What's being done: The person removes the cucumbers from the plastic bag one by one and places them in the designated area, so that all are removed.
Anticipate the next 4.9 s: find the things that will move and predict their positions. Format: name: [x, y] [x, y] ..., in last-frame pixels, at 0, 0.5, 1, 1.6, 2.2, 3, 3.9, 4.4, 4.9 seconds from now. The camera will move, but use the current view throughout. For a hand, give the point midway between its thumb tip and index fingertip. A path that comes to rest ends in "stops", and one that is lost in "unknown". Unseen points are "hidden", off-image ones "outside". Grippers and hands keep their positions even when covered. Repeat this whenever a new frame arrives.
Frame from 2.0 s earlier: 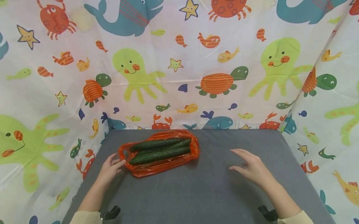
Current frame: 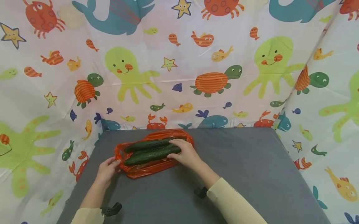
green cucumber: [155, 156] [155, 156] [155, 156] [155, 156] [156, 154] [145, 149] [169, 143] [181, 141] [195, 138]
right hand: [170, 148] [163, 147] [161, 149] [161, 153] [161, 153] [153, 148] [175, 142] [186, 140] [199, 138]

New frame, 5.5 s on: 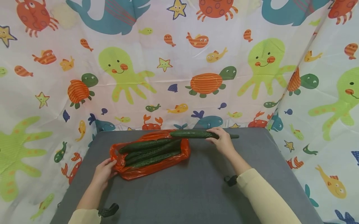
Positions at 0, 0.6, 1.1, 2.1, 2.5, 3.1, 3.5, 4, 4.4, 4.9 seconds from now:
green cucumber: [204, 134] [214, 133] [222, 135] [224, 137] stops
right hand: [207, 135] [220, 134] [224, 135] [226, 136] [225, 137] [222, 131] [209, 128] [193, 129] [178, 131] [164, 137]

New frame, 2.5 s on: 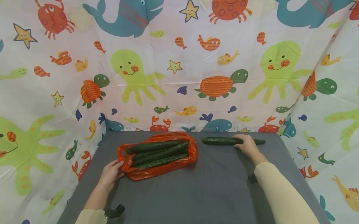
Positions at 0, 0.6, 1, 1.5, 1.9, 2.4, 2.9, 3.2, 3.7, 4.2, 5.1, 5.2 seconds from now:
right hand: [234, 141] [231, 135] [218, 132] [202, 131] [187, 134] [173, 139] [165, 147] [167, 149] [168, 152] [167, 152] [166, 147] [166, 146]

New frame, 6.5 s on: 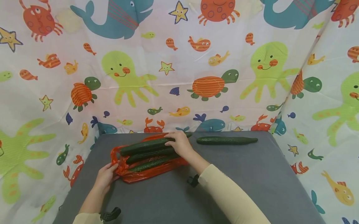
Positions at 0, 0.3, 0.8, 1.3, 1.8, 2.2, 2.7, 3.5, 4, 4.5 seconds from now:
green cucumber: [156, 142] [170, 139] [187, 137] [199, 138] [210, 141] [221, 144] [228, 148] [227, 145] stops
right hand: [166, 140] [178, 136] [195, 135] [207, 137] [218, 140] [227, 143] [233, 146] [234, 144] [224, 142] [198, 136]

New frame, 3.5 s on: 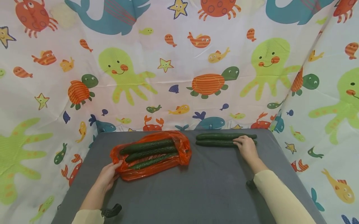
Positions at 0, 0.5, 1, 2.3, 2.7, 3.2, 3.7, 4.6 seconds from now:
green cucumber: [155, 161] [155, 161] [155, 161] [153, 158] [151, 158] [151, 158] [151, 155] [147, 152]
right hand: [234, 142] [224, 140] [198, 135] [164, 152] [163, 153] [164, 153] [165, 150] [163, 147]

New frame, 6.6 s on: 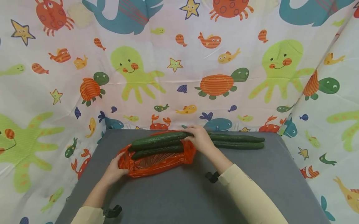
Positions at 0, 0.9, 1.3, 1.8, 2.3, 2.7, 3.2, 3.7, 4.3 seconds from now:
green cucumber: [170, 137] [206, 145] [220, 147] [232, 148] [236, 149] stops
right hand: [184, 134] [218, 145] [232, 148] [243, 148] [246, 149] [245, 151] [242, 149] [229, 143] [197, 139]

